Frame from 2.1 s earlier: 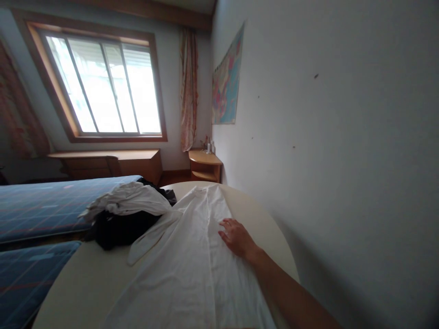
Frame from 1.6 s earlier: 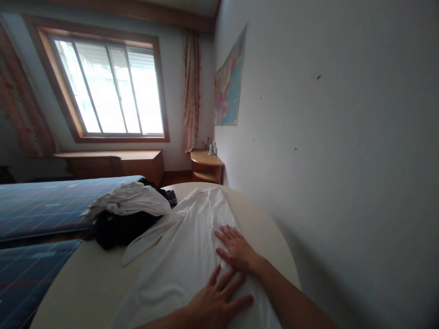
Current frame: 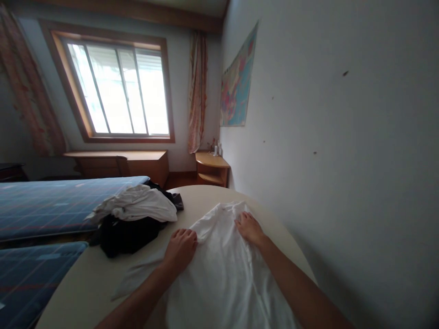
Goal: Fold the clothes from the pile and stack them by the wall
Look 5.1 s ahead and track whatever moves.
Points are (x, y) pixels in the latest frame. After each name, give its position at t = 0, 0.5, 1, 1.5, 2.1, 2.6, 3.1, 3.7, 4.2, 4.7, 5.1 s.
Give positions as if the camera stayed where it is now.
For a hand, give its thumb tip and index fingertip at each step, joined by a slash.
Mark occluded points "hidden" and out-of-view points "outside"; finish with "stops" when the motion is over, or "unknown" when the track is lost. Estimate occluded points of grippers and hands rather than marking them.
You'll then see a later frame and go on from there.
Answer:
white T-shirt: (218, 267) (209, 257) (213, 260) (216, 258) (217, 259) (217, 258) (222, 260) (224, 263) (222, 261) stops
left hand: (195, 241)/(196, 242) (171, 216)/(175, 217) (179, 225)/(184, 217) (179, 222)/(173, 227) (167, 241)/(165, 231) (185, 208)/(184, 209) (177, 237)/(176, 233) (176, 281)/(179, 257) (177, 264)/(169, 266) (170, 263)/(169, 261) (168, 259)/(173, 254)
right hand: (236, 220)/(240, 213) (231, 210)/(237, 205) (201, 218)/(197, 209) (192, 217)/(189, 217) (191, 223)/(188, 210) (199, 204)/(195, 207) (202, 235)/(208, 236) (217, 226)/(219, 224) (199, 215)/(203, 218) (184, 210)/(186, 206) (184, 210)/(178, 204)

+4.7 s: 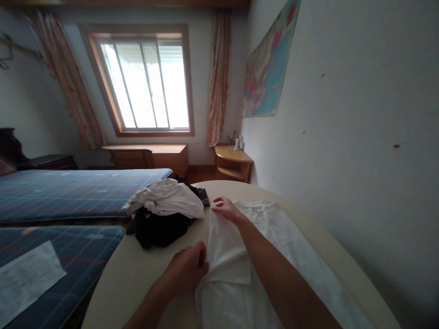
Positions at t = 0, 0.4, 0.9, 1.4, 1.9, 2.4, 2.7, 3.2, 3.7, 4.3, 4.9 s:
white T-shirt: (257, 267) (259, 269) (259, 274) (261, 281) (260, 291) (256, 277) (263, 269) (263, 261) (265, 272) (267, 271) (264, 267)
left hand: (203, 265)/(202, 262) (199, 260)/(204, 255) (205, 254)/(207, 254) (204, 251)/(205, 252) (204, 247)/(205, 248) (213, 247)/(215, 237) (217, 246)/(215, 230) (211, 247)/(218, 238) (208, 251)/(222, 238) (210, 246)/(219, 237) (213, 248)/(219, 239)
right hand: (212, 207)/(213, 203) (212, 207)/(205, 201) (232, 220)/(233, 219) (227, 239)/(229, 236) (241, 264)/(237, 246) (242, 232)/(246, 219) (248, 223)/(252, 213) (251, 212)/(255, 204) (236, 246)/(234, 237) (228, 243)/(228, 227) (220, 226)/(226, 211)

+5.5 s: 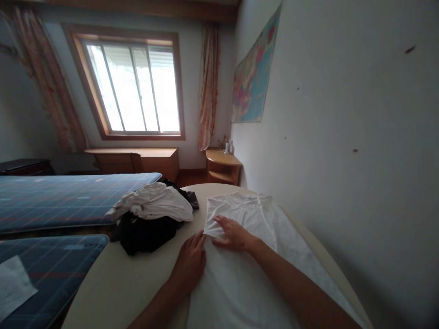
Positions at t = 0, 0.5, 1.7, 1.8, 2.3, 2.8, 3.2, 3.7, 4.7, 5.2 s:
white T-shirt: (248, 263) (249, 266) (248, 254) (250, 255) (251, 254) (259, 255) (272, 261) (269, 267) (229, 249) (235, 269)
left hand: (201, 251)/(208, 235) (200, 252)/(209, 242) (201, 253)/(210, 241) (202, 253)/(209, 241) (201, 258)/(211, 239) (223, 251)/(229, 232) (266, 266)/(271, 251) (269, 293)/(260, 258) (221, 251)/(221, 233) (185, 327)/(192, 293)
right hand: (213, 243)/(212, 219) (225, 241)/(225, 242) (211, 209)/(216, 203) (212, 214)/(216, 206) (207, 216)/(208, 211) (222, 202)/(221, 200) (254, 211)/(252, 204) (253, 241)/(251, 225) (226, 215)/(224, 215) (231, 256)/(226, 237)

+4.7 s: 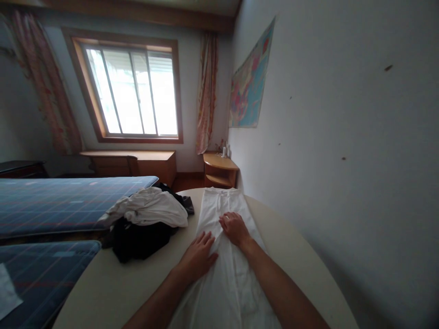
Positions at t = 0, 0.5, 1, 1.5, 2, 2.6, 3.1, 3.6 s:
white T-shirt: (223, 256) (229, 277) (232, 279) (231, 275) (226, 264) (228, 263) (230, 268) (230, 273)
left hand: (215, 258)/(216, 240) outside/(184, 302) (228, 310)/(231, 297) outside outside/(248, 310) outside outside/(243, 298) (232, 324)/(232, 282)
right hand: (221, 221)/(219, 220) (225, 263)/(220, 243) (231, 267)/(225, 267) (232, 269)/(226, 253) (225, 231)/(226, 228) (227, 227)/(227, 219) (223, 243)/(227, 231) (217, 248)/(216, 234)

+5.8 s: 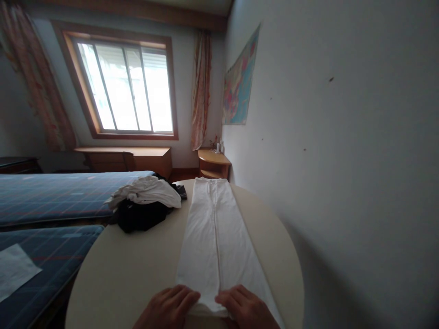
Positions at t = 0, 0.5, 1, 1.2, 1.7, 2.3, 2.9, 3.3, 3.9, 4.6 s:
white T-shirt: (217, 247) (218, 250) (216, 259) (217, 238) (214, 231) (212, 259) (211, 262) (211, 258) (211, 243) (211, 241)
left hand: (182, 307)/(199, 301) outside/(196, 317) (176, 304)/(189, 297) (188, 238)/(192, 242) (192, 246)/(196, 229) (170, 323)/(180, 324) (197, 275)/(197, 262) (191, 270)/(197, 264) (200, 211)/(205, 202) (193, 287)/(192, 286)
right hand: (221, 317)/(217, 302) (276, 313)/(254, 301) unknown

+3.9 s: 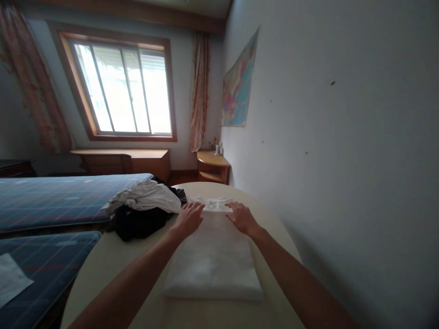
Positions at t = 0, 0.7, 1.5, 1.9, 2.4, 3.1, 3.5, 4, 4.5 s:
white T-shirt: (213, 251) (214, 250) (213, 279) (213, 273) (211, 261) (212, 261) (212, 267) (214, 270) (214, 262)
left hand: (201, 218)/(206, 208) (196, 301)/(195, 299) (196, 256)/(199, 247) (192, 251)/(195, 251) (190, 216)/(194, 213) (191, 221)/(194, 214) (202, 235)/(202, 224) (207, 240)/(209, 228) (194, 294)/(203, 265)
right hand: (228, 214)/(225, 207) (229, 297)/(231, 296) (235, 257)/(235, 249) (232, 253)/(232, 253) (229, 216)/(226, 213) (226, 217)/(223, 213) (213, 233)/(215, 221) (207, 247)/(209, 231) (207, 300)/(200, 266)

